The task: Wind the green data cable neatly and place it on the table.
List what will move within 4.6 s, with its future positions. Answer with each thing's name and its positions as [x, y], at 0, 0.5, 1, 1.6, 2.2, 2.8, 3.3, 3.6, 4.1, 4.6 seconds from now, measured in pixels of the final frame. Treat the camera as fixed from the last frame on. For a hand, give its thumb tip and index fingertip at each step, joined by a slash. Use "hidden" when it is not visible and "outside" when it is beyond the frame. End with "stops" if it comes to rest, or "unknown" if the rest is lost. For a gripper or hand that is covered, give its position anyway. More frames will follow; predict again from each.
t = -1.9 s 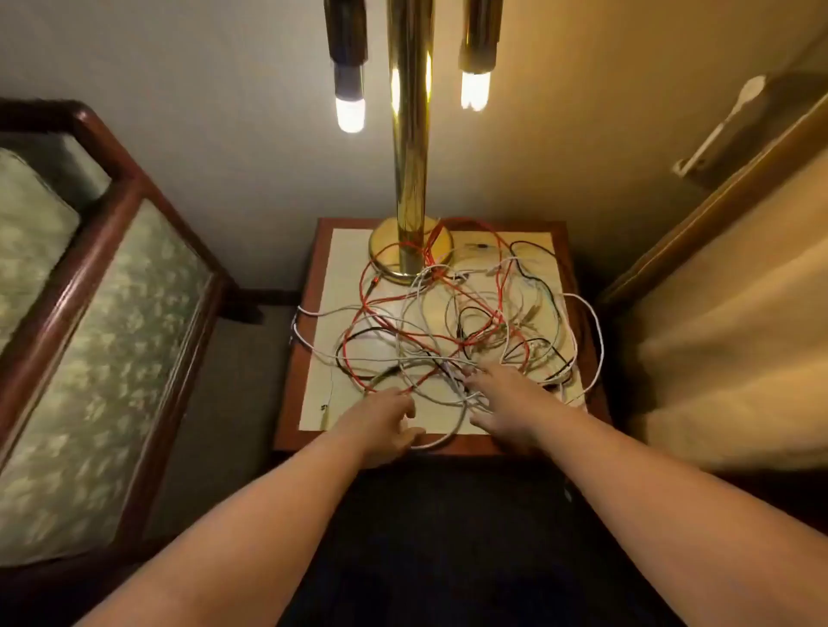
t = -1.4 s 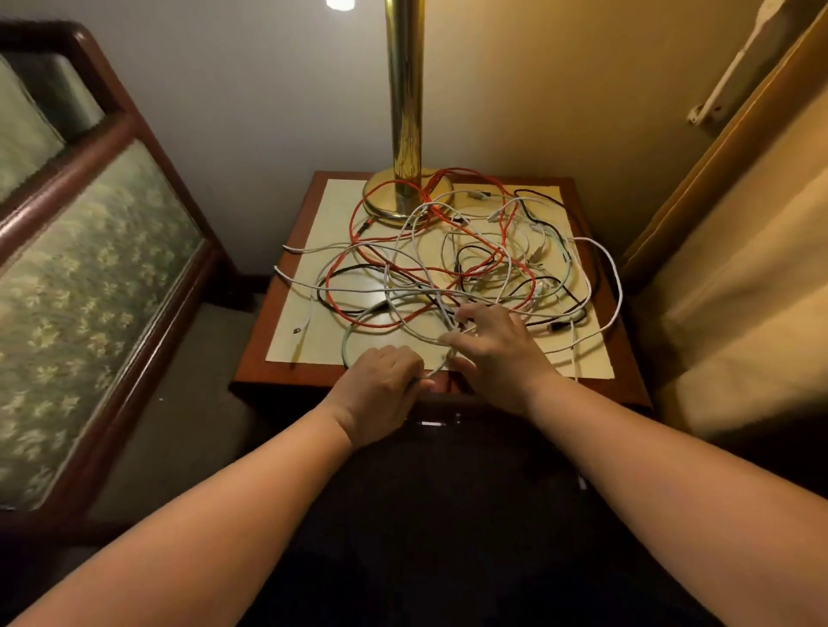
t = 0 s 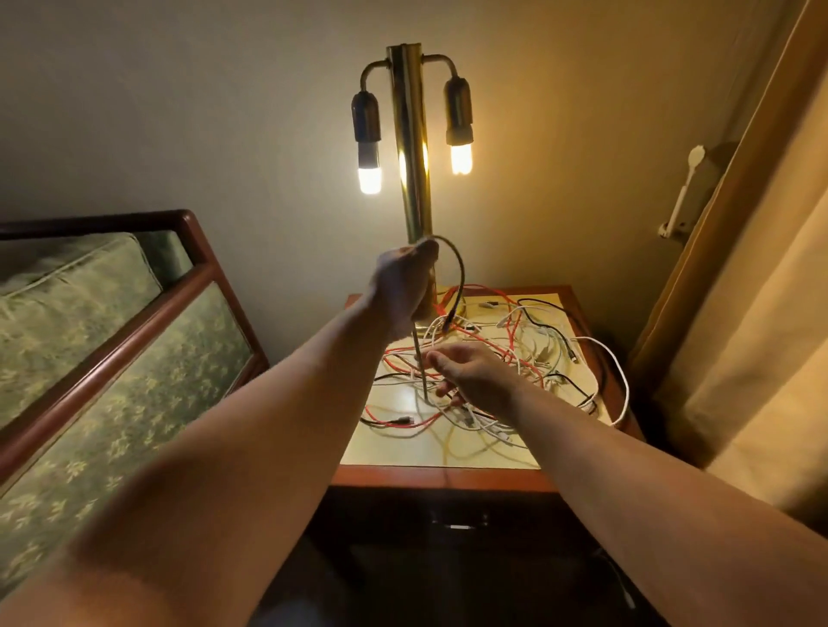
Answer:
green data cable: [437, 291] [439, 303] [443, 295] [403, 281] [414, 349] [409, 290] [372, 383] [456, 495] [459, 594] [416, 498]
left hand: [433, 251]/[431, 270] [425, 290]/[436, 283] [438, 303]/[446, 311] [392, 276]/[406, 275] [420, 343]/[413, 299] [392, 271]/[396, 274] [395, 338]/[400, 334] [422, 449]/[446, 436] [404, 467]/[409, 452] [399, 487]/[411, 487]
right hand: [433, 357]/[421, 360] [467, 306]/[456, 322] [462, 284]/[460, 286] [429, 390]/[427, 371] [456, 309]/[441, 300] [425, 362]/[435, 323] [449, 390]/[448, 394] [487, 489]/[477, 490] [495, 531]/[483, 558] [456, 518]/[423, 510]

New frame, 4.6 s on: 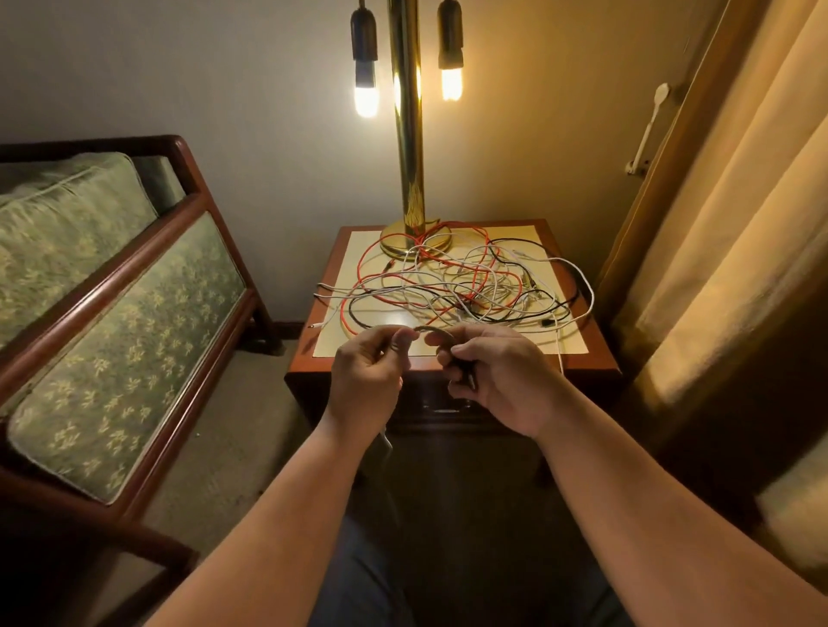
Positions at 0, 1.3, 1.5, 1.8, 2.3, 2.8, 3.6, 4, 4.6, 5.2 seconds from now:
green data cable: [420, 343] [406, 401] [407, 405] [416, 404] [420, 412] [397, 407] [447, 380] [425, 389] [425, 408] [440, 403]
left hand: [407, 331]/[416, 336] [396, 350]/[402, 379] [401, 354]/[404, 362] [419, 376]/[435, 393] [425, 371]/[442, 407] [384, 324]/[392, 367] [444, 379]/[455, 415] [421, 359]/[429, 385] [423, 378]/[404, 385] [408, 371]/[417, 376]
right hand: [452, 353]/[426, 348] [415, 393]/[394, 397] [411, 398]/[396, 405] [432, 339]/[417, 334] [445, 330]/[432, 327] [414, 388]/[388, 409] [460, 303]/[446, 303] [445, 354]/[434, 371] [429, 405]/[422, 430] [468, 376]/[453, 397]

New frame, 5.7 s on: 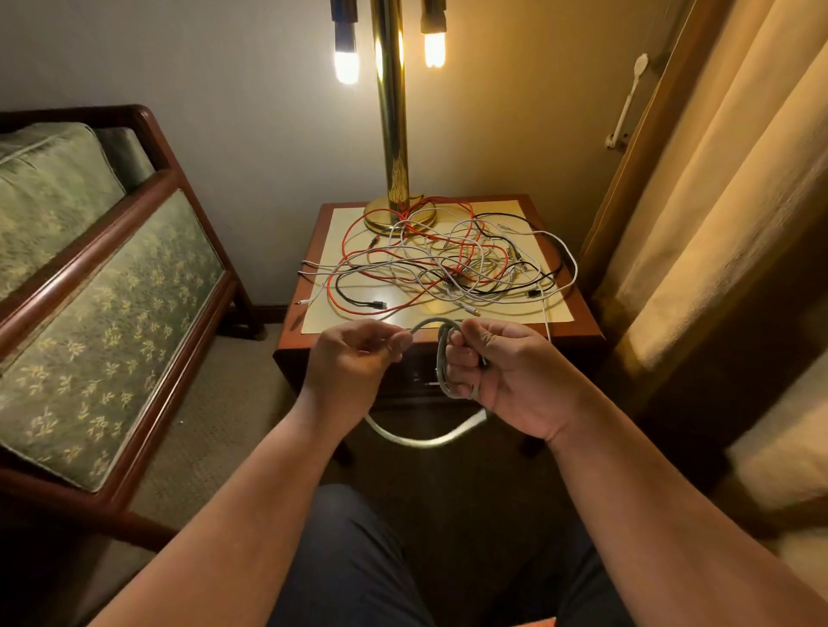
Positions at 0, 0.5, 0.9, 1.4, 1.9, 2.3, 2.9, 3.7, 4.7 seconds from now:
green data cable: [442, 366] [461, 345] [460, 367] [436, 387] [439, 382] [441, 372] [460, 376] [455, 378] [441, 355]
left hand: [404, 335]/[403, 337] [465, 387]/[458, 401] [437, 358]/[433, 358] [429, 338]/[426, 350] [420, 343]/[422, 347] [443, 369]/[444, 349] [449, 367]/[476, 352] [414, 361]/[421, 349] [432, 348]/[429, 346]
right hand: [458, 326]/[452, 345] [470, 309]/[457, 303] [455, 347]/[443, 356] [435, 361]/[419, 378] [443, 346]/[441, 376] [451, 337]/[431, 352] [462, 366]/[460, 361] [470, 379]/[466, 382] [453, 356]/[451, 361]

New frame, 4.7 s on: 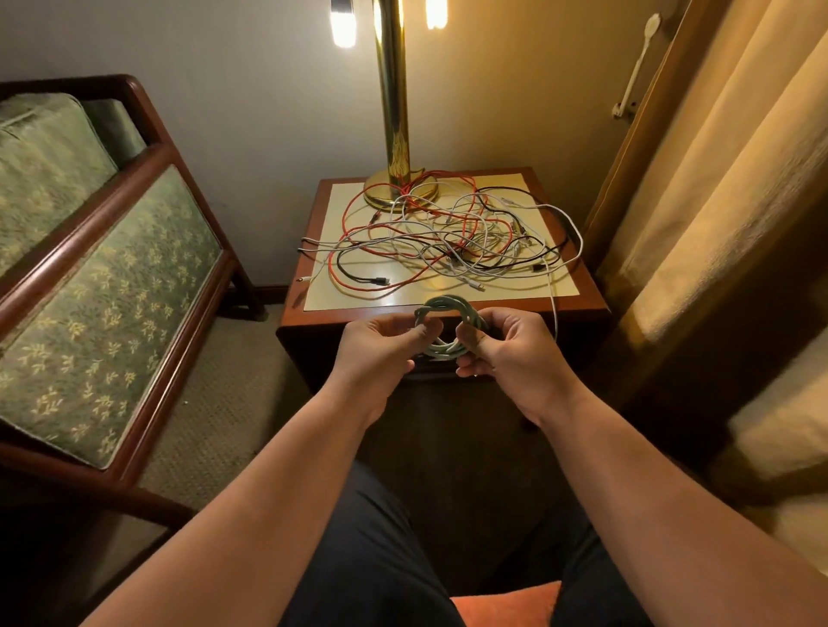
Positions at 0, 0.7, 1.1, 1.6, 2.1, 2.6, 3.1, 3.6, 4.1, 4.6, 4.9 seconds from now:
green data cable: [448, 327] [453, 322] [445, 318] [454, 321] [458, 338] [479, 347] [493, 352] [508, 354] [499, 343] [466, 362] [400, 323]
left hand: [439, 320]/[435, 318] [449, 329]/[433, 296] [437, 329]/[444, 297] [431, 316]/[418, 308] [429, 319]/[425, 329] [443, 326]/[445, 341] [455, 342]/[454, 348] [446, 331]/[448, 329] [462, 330]/[457, 338] [452, 345]/[447, 343] [390, 318]/[390, 322]
right hand: [460, 328]/[457, 333] [451, 325]/[459, 324] [463, 324]/[459, 313] [467, 328]/[465, 321] [461, 359]/[465, 354] [476, 360]/[476, 351] [481, 359]/[459, 325] [508, 363]/[479, 328] [491, 332]/[479, 327] [466, 334]/[453, 351] [454, 314]/[463, 301]

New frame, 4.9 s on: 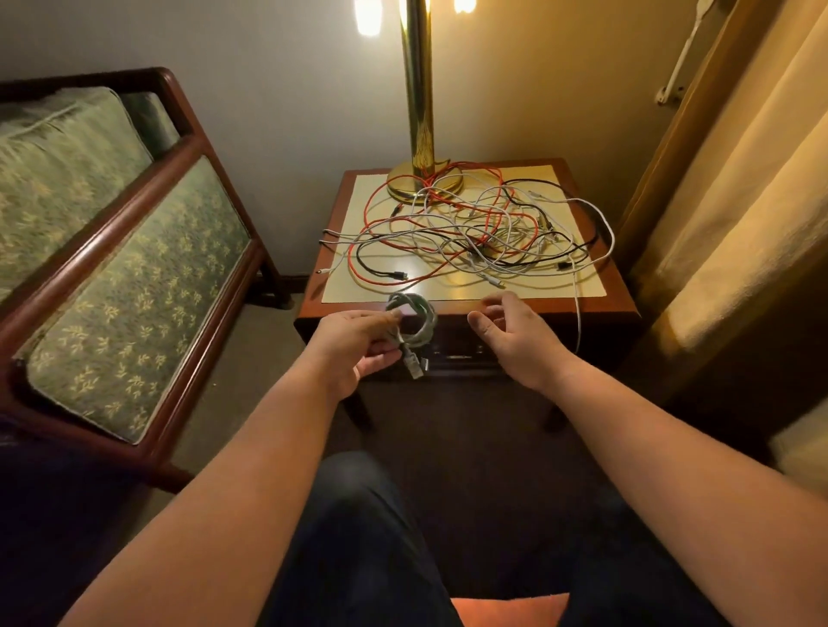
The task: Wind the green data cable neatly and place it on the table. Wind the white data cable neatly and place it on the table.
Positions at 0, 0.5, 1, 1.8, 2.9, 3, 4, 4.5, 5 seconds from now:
green data cable: [410, 322] [350, 294] stops
white data cable: hidden hidden hidden [428, 238] [503, 34] [511, 11] outside outside outside
left hand: [403, 315]/[404, 319] [347, 290]/[342, 298] [344, 273]/[334, 286] [416, 238]/[422, 230] [439, 34]/[445, 21] [448, 5]/outside [511, 49]/[514, 46] [491, 56]/[506, 26] [445, 67]/[448, 50]
right hand: [469, 314]/[481, 300] [444, 290]/[449, 242] [448, 287]/[457, 245] [449, 286]/[456, 245] [501, 195]/[540, 188] [509, 168]/[555, 158] outside [503, 167]/[508, 146] [536, 107]/[538, 120]

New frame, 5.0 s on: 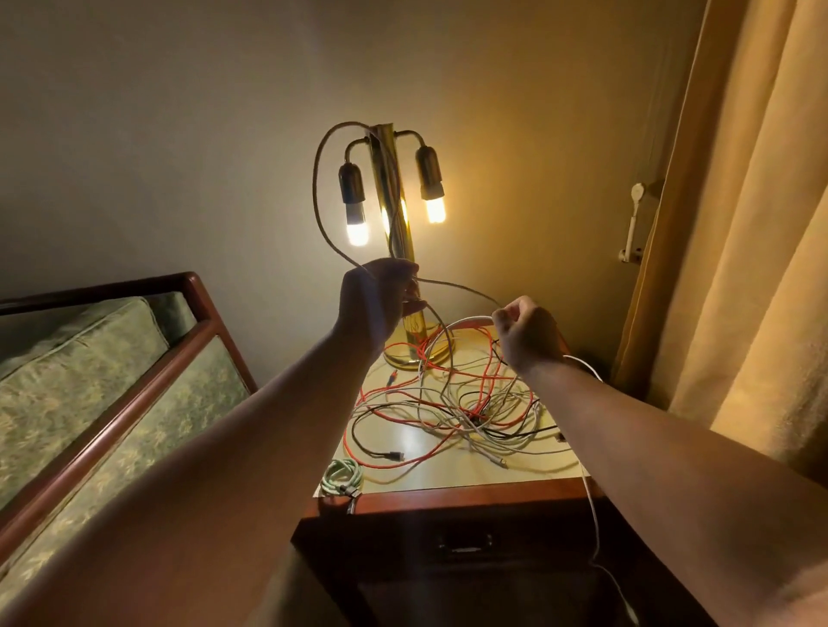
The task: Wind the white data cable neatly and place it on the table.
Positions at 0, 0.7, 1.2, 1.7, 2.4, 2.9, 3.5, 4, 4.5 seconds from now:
white data cable: [395, 239] [386, 205] [364, 322] [407, 513] [457, 621] outside [459, 530] [469, 567] [492, 563]
left hand: [415, 289]/[416, 275] [410, 246]/[415, 237] [382, 329]/[389, 345] [430, 513]/[430, 532] [438, 613]/outside [439, 569]/[454, 597] [408, 551]/[417, 521] [449, 568]/[462, 554] [475, 594]/outside
right hand: [502, 306]/[507, 312] [441, 347]/[430, 357] [464, 424]/[454, 407] [514, 605]/[502, 597] outside [486, 591]/[487, 614] [522, 596]/[498, 614] [473, 625]/outside [495, 489]/[470, 485]

